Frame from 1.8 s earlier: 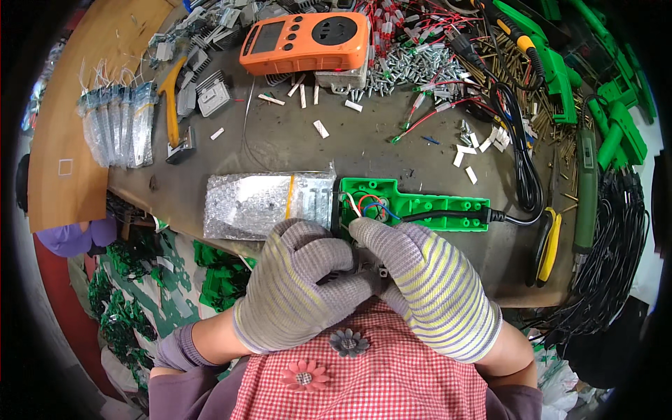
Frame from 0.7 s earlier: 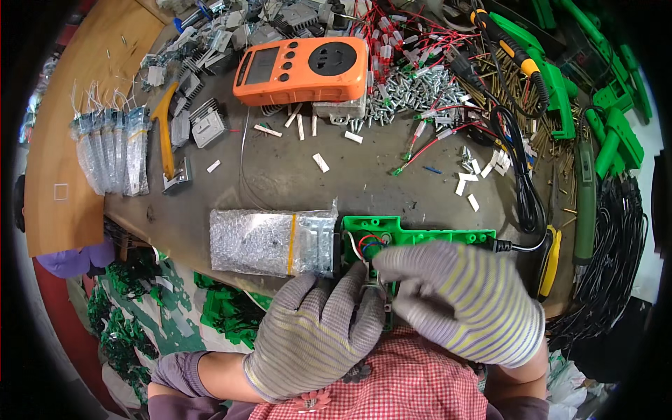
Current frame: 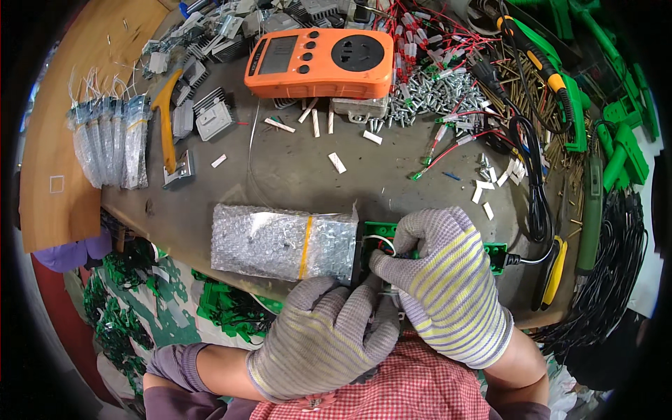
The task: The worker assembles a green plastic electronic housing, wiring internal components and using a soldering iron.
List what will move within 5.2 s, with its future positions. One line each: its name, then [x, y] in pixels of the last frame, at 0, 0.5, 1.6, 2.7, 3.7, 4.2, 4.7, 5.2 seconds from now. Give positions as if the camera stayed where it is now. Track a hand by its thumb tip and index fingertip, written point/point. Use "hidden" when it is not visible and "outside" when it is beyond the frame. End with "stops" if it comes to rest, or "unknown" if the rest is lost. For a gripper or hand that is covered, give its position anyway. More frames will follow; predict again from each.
green housing with wrapped heating plate and power cord: [370, 244] [371, 245] [326, 285] [343, 268] [383, 243] [387, 250] [384, 250] [348, 284]
green plastic housing cover: [570, 105] [570, 105] [570, 105] [570, 105] [570, 105] [635, 236] [435, 275] [395, 273]
left hand: [373, 333]/[382, 306] [359, 329]/[374, 306] [327, 336]/[348, 319] [338, 343]/[361, 308] [365, 329]/[375, 287] [369, 324]/[379, 291] [367, 331]/[382, 287] [342, 317]/[380, 215]
right hand: [381, 269]/[398, 256] [390, 273]/[382, 249] [420, 364]/[443, 339] [445, 346]/[441, 342] [571, 103]/[571, 77] [627, 253]/[613, 170] [425, 274]/[460, 230] [398, 300]/[422, 205]

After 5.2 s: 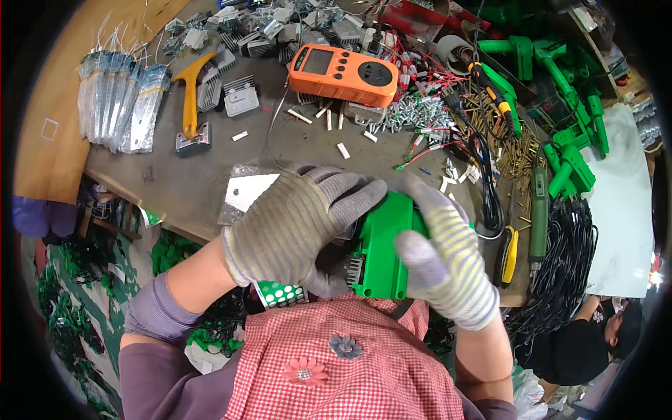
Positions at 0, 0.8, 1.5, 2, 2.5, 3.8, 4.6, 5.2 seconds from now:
green housing with wrapped heating plate and power cord: [359, 233] [375, 230] [362, 216] [342, 210] [376, 217] stops
green plastic housing cover: [386, 239] [388, 245] [362, 226] [357, 276] [380, 233] stops
left hand: [336, 285]/[381, 185] [351, 306]/[384, 178] [413, 294]/[455, 194] [451, 243]/[471, 158] [436, 157]/[437, 149] [432, 152]/[428, 148] [444, 158]/[440, 155] [441, 155]/[439, 154]
right hand: [396, 250]/[409, 184] [387, 221]/[419, 167] [413, 184]/[414, 202] [402, 212]/[414, 223] [473, 177]/[475, 165] [479, 228]/[478, 216] [454, 231]/[457, 222] [520, 203]/[518, 192]

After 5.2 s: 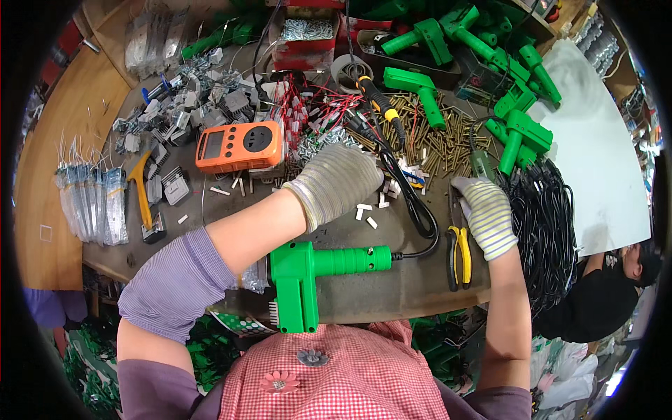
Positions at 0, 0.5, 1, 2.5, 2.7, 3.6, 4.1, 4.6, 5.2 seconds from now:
left hand: [357, 180]/[356, 179] [344, 181]/[346, 177] [352, 214]/[336, 189] [317, 254]/[321, 238] [307, 257]/[304, 247] [302, 212]/[297, 209] [270, 249]/[268, 241] [282, 268]/[279, 241] [271, 352]/[267, 338]
right hand: [466, 193]/[458, 184] [439, 179]/[434, 175] [362, 217]/[363, 191] [317, 178]/[315, 160] [307, 179]/[304, 151] [345, 210]/[343, 195] [351, 217]/[347, 199] [342, 250]/[345, 224] [314, 338]/[300, 325]

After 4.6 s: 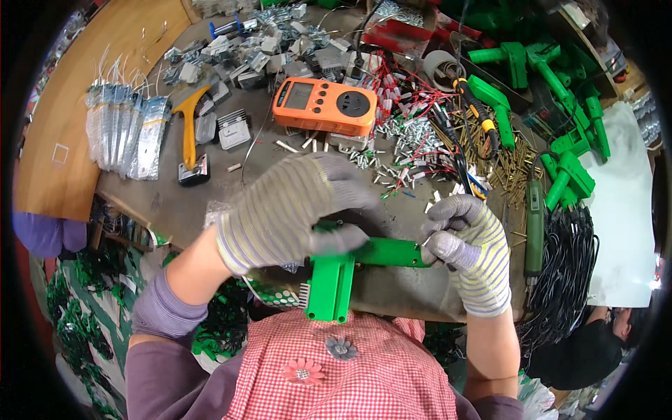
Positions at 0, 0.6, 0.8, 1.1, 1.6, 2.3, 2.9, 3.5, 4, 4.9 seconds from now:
green housing with wrapped heating plate and power cord: [330, 260] [330, 260] [330, 260] [330, 260] [313, 232] [313, 240] [322, 238] [322, 238] [326, 239] [354, 232]
green plastic housing cover: [339, 270] [339, 270] [339, 270] [339, 270] [416, 255] [417, 258] [417, 258] [416, 258] [423, 255] [397, 268]
dark green electric screwdriver: [534, 228] [534, 228] [534, 228] [534, 228] [537, 221] [554, 264] [547, 257] [536, 261] [549, 283] [517, 349]
left hand: [354, 246]/[358, 217] [308, 333]/[313, 318] [295, 330]/[312, 315] [297, 329]/[314, 315] [391, 275]/[409, 235] [395, 278]/[409, 236] [397, 272]/[391, 247] [391, 273]/[391, 246] [394, 270]/[394, 245] [402, 239]/[411, 211]
right hand: [430, 242]/[434, 216] [361, 325]/[351, 309] [345, 350]/[336, 327] [392, 319]/[382, 298] [534, 250]/[553, 230] [535, 280]/[515, 222] [466, 298]/[482, 223] [505, 325]/[533, 216] [476, 307]/[505, 219] [434, 384]/[463, 298]

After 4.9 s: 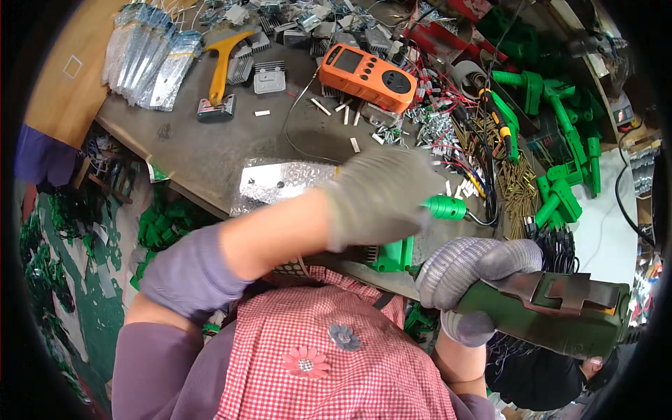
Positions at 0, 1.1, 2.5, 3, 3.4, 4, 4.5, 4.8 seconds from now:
green housing with wrapped heating plate and power cord: [362, 205] [383, 205] [376, 255] [373, 258] [375, 263] [378, 256] [369, 251] [374, 251]
green plastic housing cover: [399, 248] [401, 224] [390, 269] [384, 271] [386, 273] [390, 268] [381, 263] [386, 262]
dark green electric screwdriver: [536, 310] [492, 336] [508, 255] [495, 255] [489, 254] [492, 249] [491, 276] [489, 276]
left hand: [411, 217]/[422, 194] [364, 224]/[415, 198] [346, 278]/[356, 219] [340, 278]/[349, 218] [339, 284]/[354, 228] [344, 280]/[357, 222] [340, 276]/[371, 212] [343, 276]/[377, 213]
right hand: [464, 343]/[490, 258] [485, 354]/[468, 250] [573, 255]/[552, 230] [556, 255]/[533, 234] [555, 249]/[532, 239] [559, 247]/[535, 229] [547, 273]/[536, 259] [544, 272]/[531, 262]

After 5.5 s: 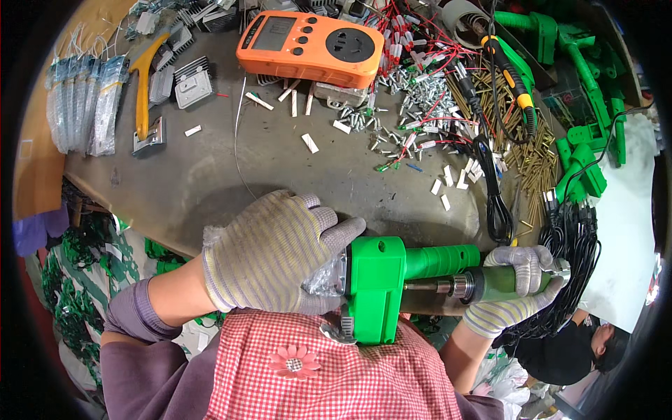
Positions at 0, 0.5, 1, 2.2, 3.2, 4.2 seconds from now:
green housing with wrapped heating plate and power cord: [368, 265] [371, 254] [371, 255] [392, 286] [292, 253] hidden
green plastic housing cover: [383, 276] [387, 266] [387, 267] [396, 305] [312, 267] hidden
dark green electric screwdriver: [498, 283] [485, 272] [491, 274] [561, 236] [527, 143] [527, 143]
left hand: [329, 302]/[354, 223] [334, 294]/[355, 213] [336, 294]/[354, 210] [310, 284]/[350, 245] [230, 273]/[263, 210] [240, 246]/[248, 247]
right hand: [566, 276]/[551, 269] [550, 262]/[531, 262] [563, 266]/[543, 265] [565, 224]/[576, 204] [496, 217]/[509, 172] [445, 158]/[441, 141]

